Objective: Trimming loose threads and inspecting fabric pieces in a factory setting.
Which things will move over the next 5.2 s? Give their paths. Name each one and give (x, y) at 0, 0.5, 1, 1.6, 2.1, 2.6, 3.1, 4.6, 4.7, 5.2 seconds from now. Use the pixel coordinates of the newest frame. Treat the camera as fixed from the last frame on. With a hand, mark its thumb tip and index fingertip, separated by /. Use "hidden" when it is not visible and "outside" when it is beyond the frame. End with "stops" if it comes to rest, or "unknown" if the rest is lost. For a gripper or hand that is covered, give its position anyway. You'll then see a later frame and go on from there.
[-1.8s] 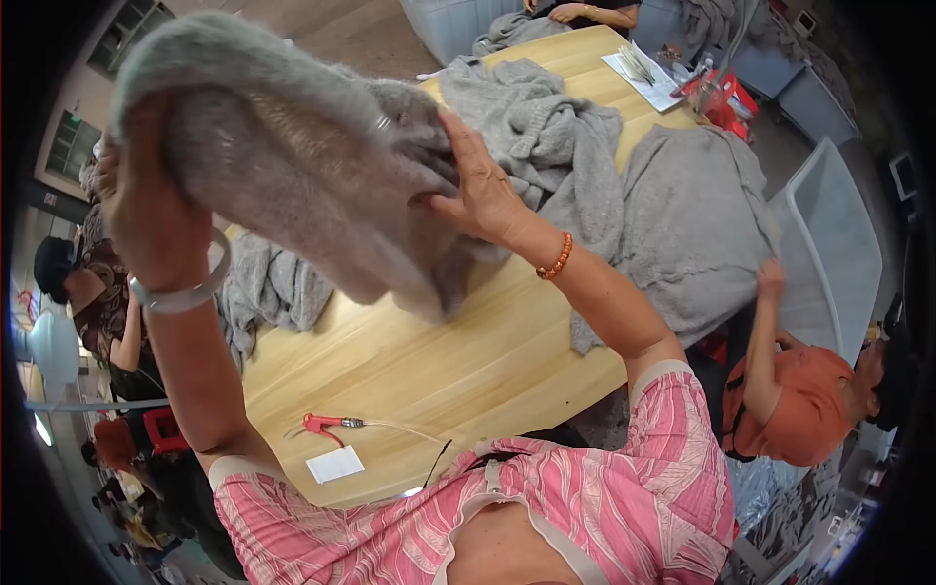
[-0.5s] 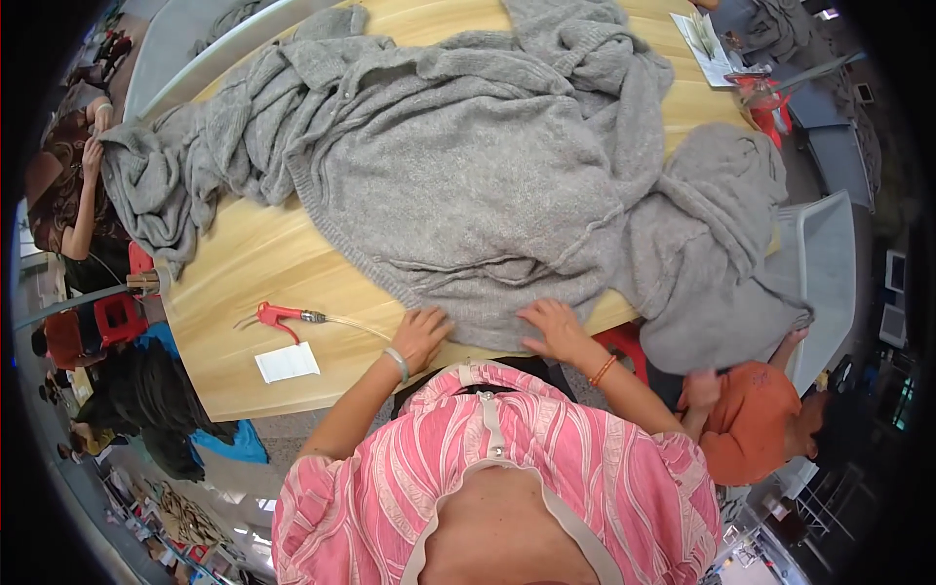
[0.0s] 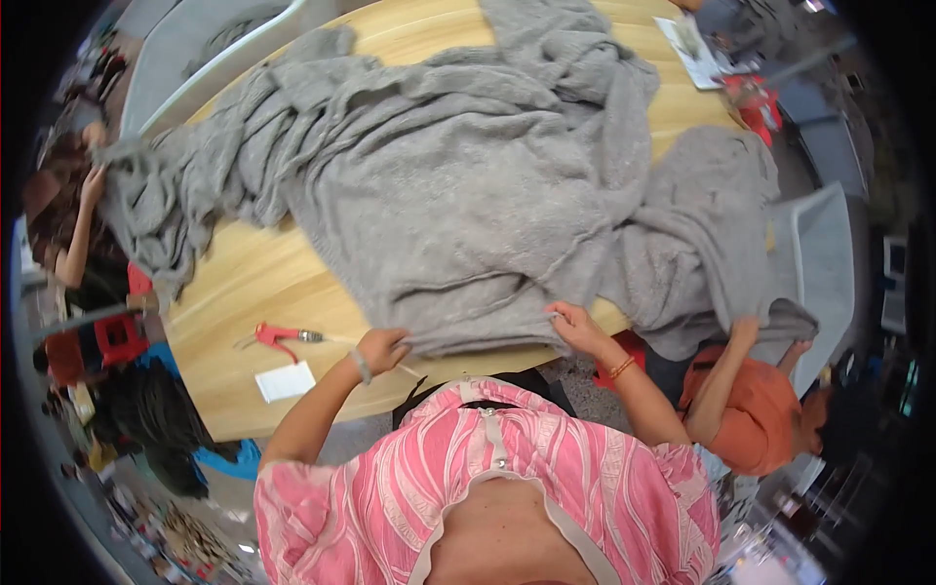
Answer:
gray knit button-up cardigan: (461, 205) (463, 204) (474, 204) (449, 195) (455, 192) (488, 201) (433, 177) (490, 217) (490, 219) (484, 215)
left hand: (406, 348)/(404, 340) (349, 326)/(349, 326) (316, 266)/(318, 266) (322, 251)/(323, 252) (319, 262)/(322, 260) (306, 255)/(309, 258) (321, 200)/(299, 173) (410, 318)/(404, 305) (409, 315)/(404, 304) (402, 299)/(401, 291)
right hand: (551, 321)/(546, 315) (567, 298)/(555, 283) (619, 244)/(613, 238) (500, 322)/(529, 280) (554, 272)/(547, 259) (670, 226)/(667, 221) (518, 118)/(512, 97) (461, 294)/(450, 287) (443, 300)/(432, 291) (428, 299)/(427, 297)

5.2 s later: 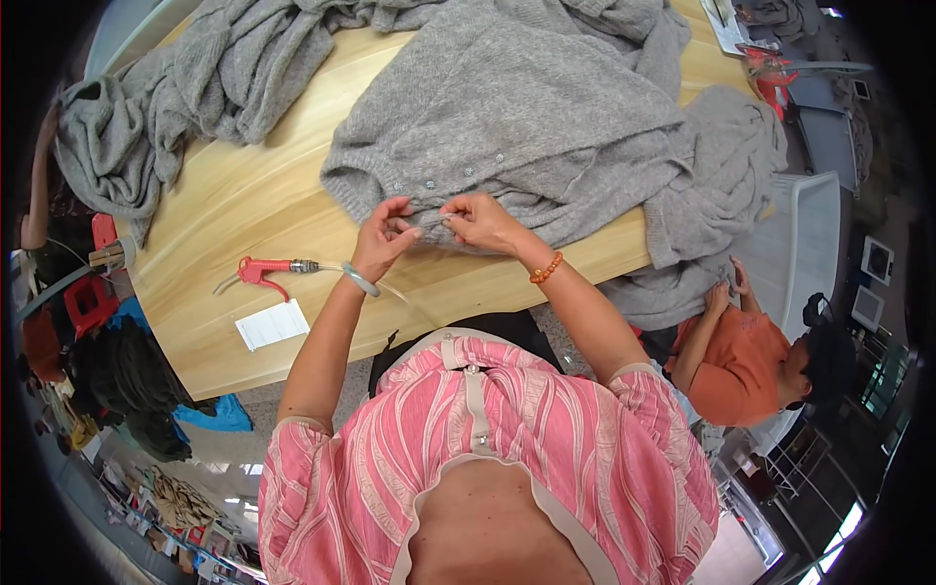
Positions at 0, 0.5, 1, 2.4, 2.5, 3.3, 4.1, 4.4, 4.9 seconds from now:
left hand: (412, 221)/(410, 212) (409, 227)/(408, 222) (405, 233)/(404, 227) (401, 200)/(395, 204) (402, 200)/(395, 204) (406, 231)/(400, 198) (406, 215)/(410, 212) stops
right hand: (443, 220)/(440, 219) (436, 221)/(436, 218) (426, 229)/(422, 223) (426, 211)/(417, 196) (426, 211)/(418, 197) (426, 217)/(424, 204) (426, 224)/(425, 209) stops

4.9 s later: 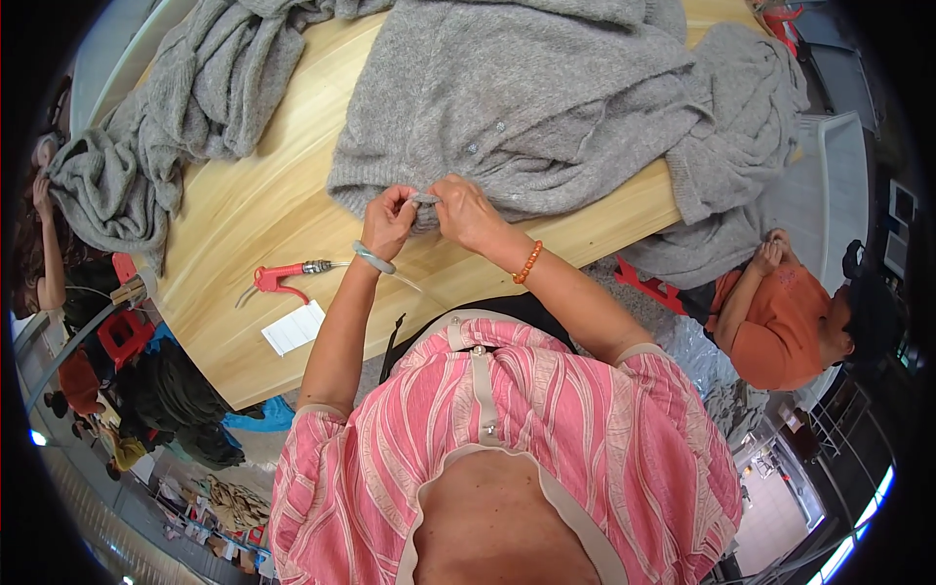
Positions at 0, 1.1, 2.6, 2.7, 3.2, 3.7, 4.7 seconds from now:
left hand: (416, 201)/(420, 201) (455, 204)/(451, 189) (442, 181)/(442, 186) (441, 182)/(443, 186) (438, 195)/(438, 186) (433, 193)/(434, 189) (456, 196)/(454, 187)
right hand: (441, 202)/(434, 192) (463, 202)/(461, 194) (454, 196)/(453, 182) (454, 194)/(453, 179) (456, 198)/(454, 187) (453, 201)/(455, 196) (480, 191)/(481, 188)

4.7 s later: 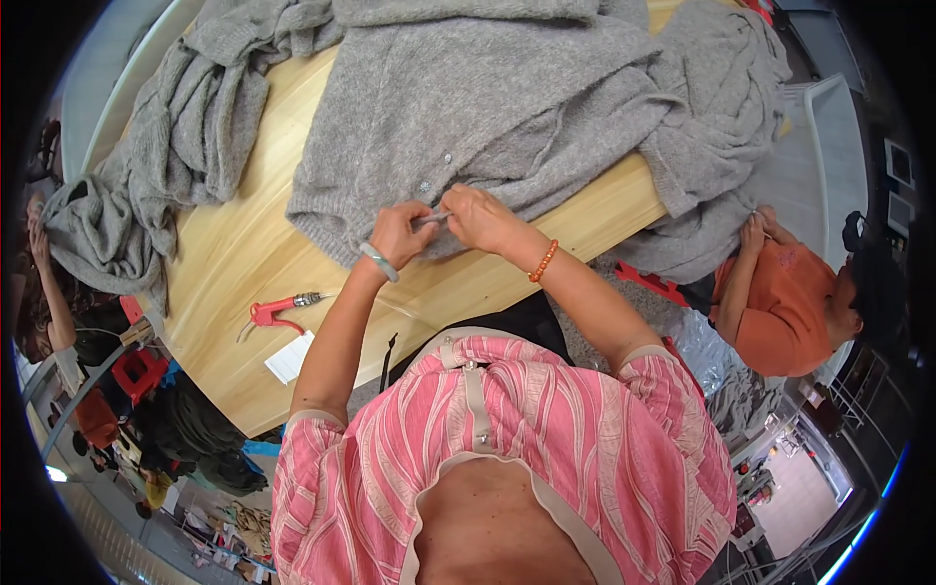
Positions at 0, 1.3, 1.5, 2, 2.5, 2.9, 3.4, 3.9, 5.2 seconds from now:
left hand: (428, 222)/(426, 212) (435, 207)/(436, 202) (432, 208)/(430, 202) (430, 204)/(431, 200) (431, 208)/(431, 205) (424, 203)/(427, 201) (419, 214)/(419, 210) (379, 225)/(378, 212) (402, 251)/(403, 240)
right hand: (451, 214)/(452, 210) (446, 209)/(447, 195) (446, 213)/(450, 204) (451, 215)/(449, 202) (454, 215)/(454, 212) (446, 213)/(451, 211) (452, 211)/(464, 213) (479, 206)/(478, 200) (414, 248)/(421, 245)

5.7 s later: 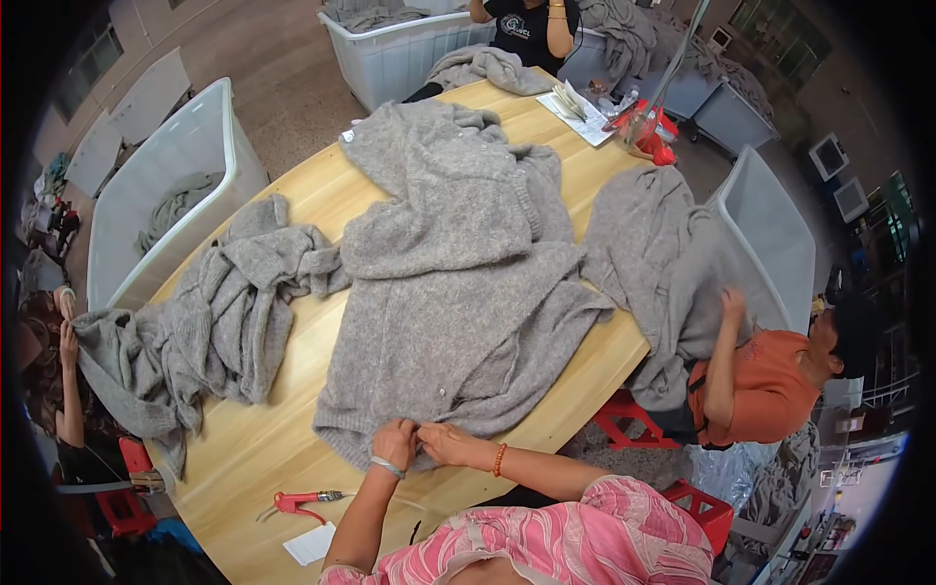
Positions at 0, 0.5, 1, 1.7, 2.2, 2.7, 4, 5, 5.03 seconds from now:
gray knit button-up cardigan: (446, 344) (446, 345) (444, 349) (447, 357) (447, 359) (449, 361) (454, 365) (456, 354) (455, 354)
left hand: (416, 433)/(412, 430) (413, 429)/(413, 431) (419, 430)/(421, 431) (411, 435)/(409, 433) (412, 438)/(410, 433) (397, 446)/(378, 436) (354, 451)/(356, 437) (445, 423)/(441, 414) (445, 423)/(441, 415)
right hand: (423, 444)/(424, 441) (422, 442)/(420, 434) (428, 438)/(422, 426) (428, 439)/(424, 430) (427, 436)/(429, 435) (419, 434)/(428, 433) (449, 382)/(441, 378) (453, 415)/(452, 411) (452, 414)/(451, 411)

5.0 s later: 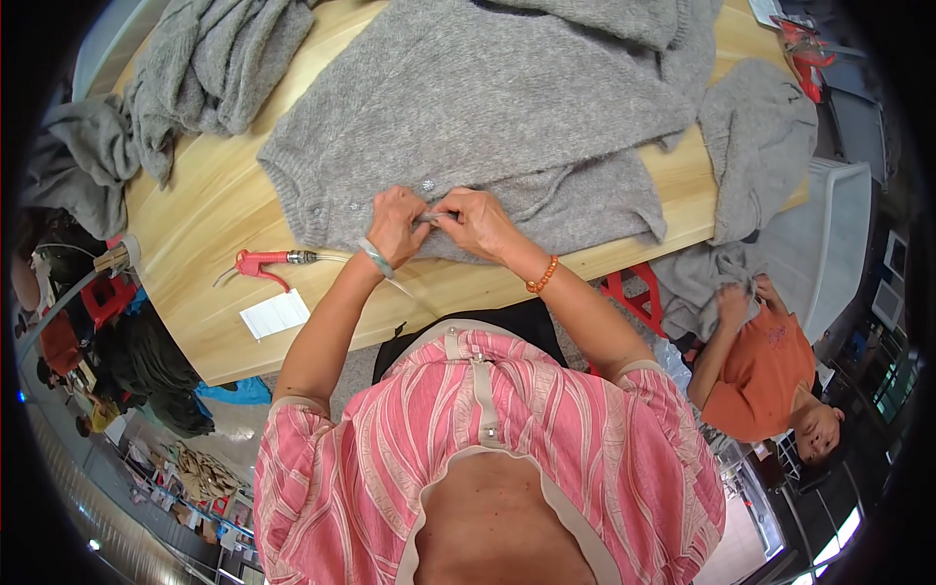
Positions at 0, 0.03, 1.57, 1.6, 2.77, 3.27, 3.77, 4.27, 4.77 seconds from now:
gray knit button-up cardigan: (475, 139) (474, 138) (465, 118) (466, 120) (443, 118) stops
left hand: (427, 224)/(427, 211) (427, 224)/(425, 212) (407, 202)/(411, 191) (411, 197)/(414, 185) (444, 194)/(447, 185) (446, 193)/(447, 179) (449, 187)/(450, 182) stops
right hand: (441, 220)/(441, 212) (439, 219)/(440, 212) (427, 219)/(427, 212) (429, 220)/(429, 212) (455, 189)/(452, 178) (454, 185)/(452, 177) (461, 188)/(460, 186) (461, 190)/(458, 190) (469, 192)/(465, 191)

